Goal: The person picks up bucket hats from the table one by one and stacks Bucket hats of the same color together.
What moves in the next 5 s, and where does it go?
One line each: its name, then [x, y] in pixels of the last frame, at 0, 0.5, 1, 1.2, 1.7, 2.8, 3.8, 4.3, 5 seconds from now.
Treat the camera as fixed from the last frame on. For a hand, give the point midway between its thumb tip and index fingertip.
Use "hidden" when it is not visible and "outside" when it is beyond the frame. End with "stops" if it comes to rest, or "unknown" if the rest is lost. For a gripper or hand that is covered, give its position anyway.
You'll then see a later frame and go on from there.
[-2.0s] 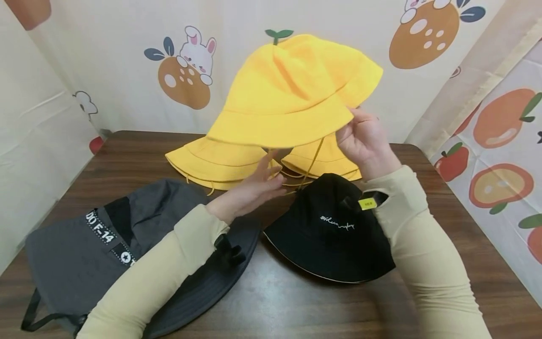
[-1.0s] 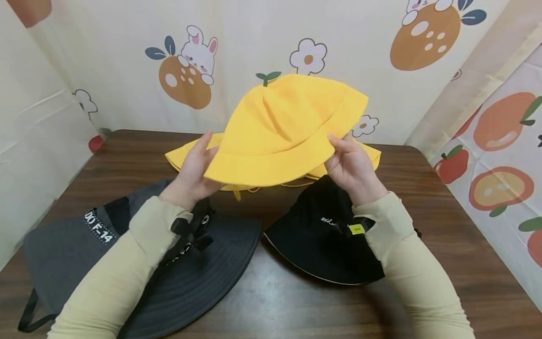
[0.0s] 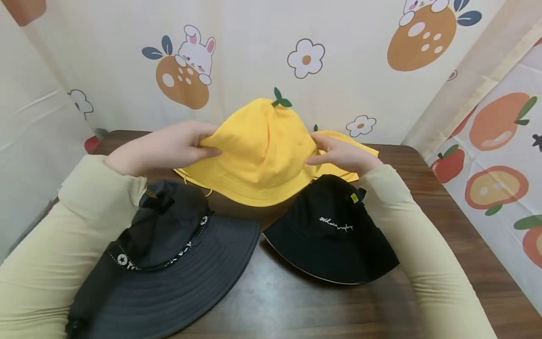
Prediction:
yellow bucket hat with green sprout: [257, 153] [237, 140] [226, 141] [220, 150] [220, 158] stops
left hand: [226, 150] [198, 132] [187, 131] [181, 137] [178, 143] [178, 132] [258, 181] [257, 195] [258, 199]
right hand: [303, 149] [297, 147] [286, 140] [275, 153] [272, 163] [280, 146] [303, 176] [314, 184] [320, 179]

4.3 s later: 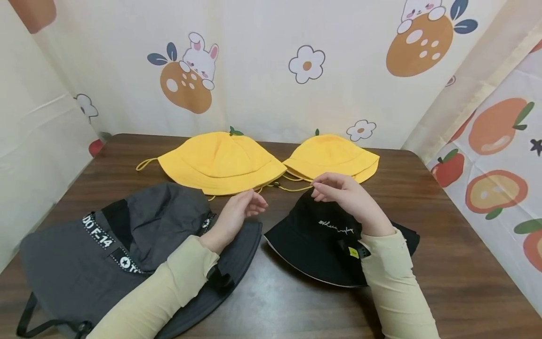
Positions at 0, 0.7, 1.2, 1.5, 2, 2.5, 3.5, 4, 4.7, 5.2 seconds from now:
yellow bucket hat with green sprout: [331, 156] [331, 156] [331, 156] [331, 156] [331, 156] [327, 155] hidden hidden [301, 93] [294, 115]
left hand: [258, 197] [259, 201] [260, 202] [261, 202] [260, 202] [261, 202] [262, 203] [262, 200] [294, 170] [282, 186]
right hand: [315, 187] [320, 182] [355, 138] [368, 147] [373, 162] [360, 164] unknown

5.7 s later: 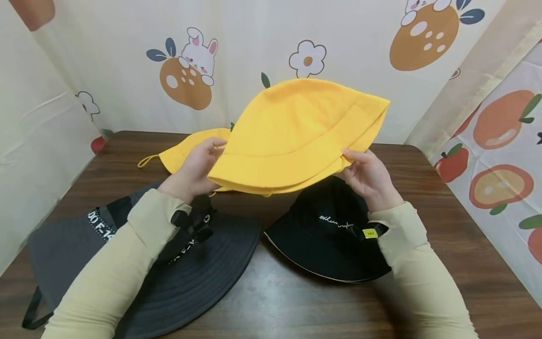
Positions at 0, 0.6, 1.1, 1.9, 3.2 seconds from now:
yellow bucket hat with green sprout: [298, 137] [286, 149] [271, 153] [234, 136] [219, 150]
left hand: [235, 146] [239, 165] [225, 158] [190, 126] [173, 135]
right hand: [344, 145] [332, 155] [340, 142] [294, 136] [273, 154]

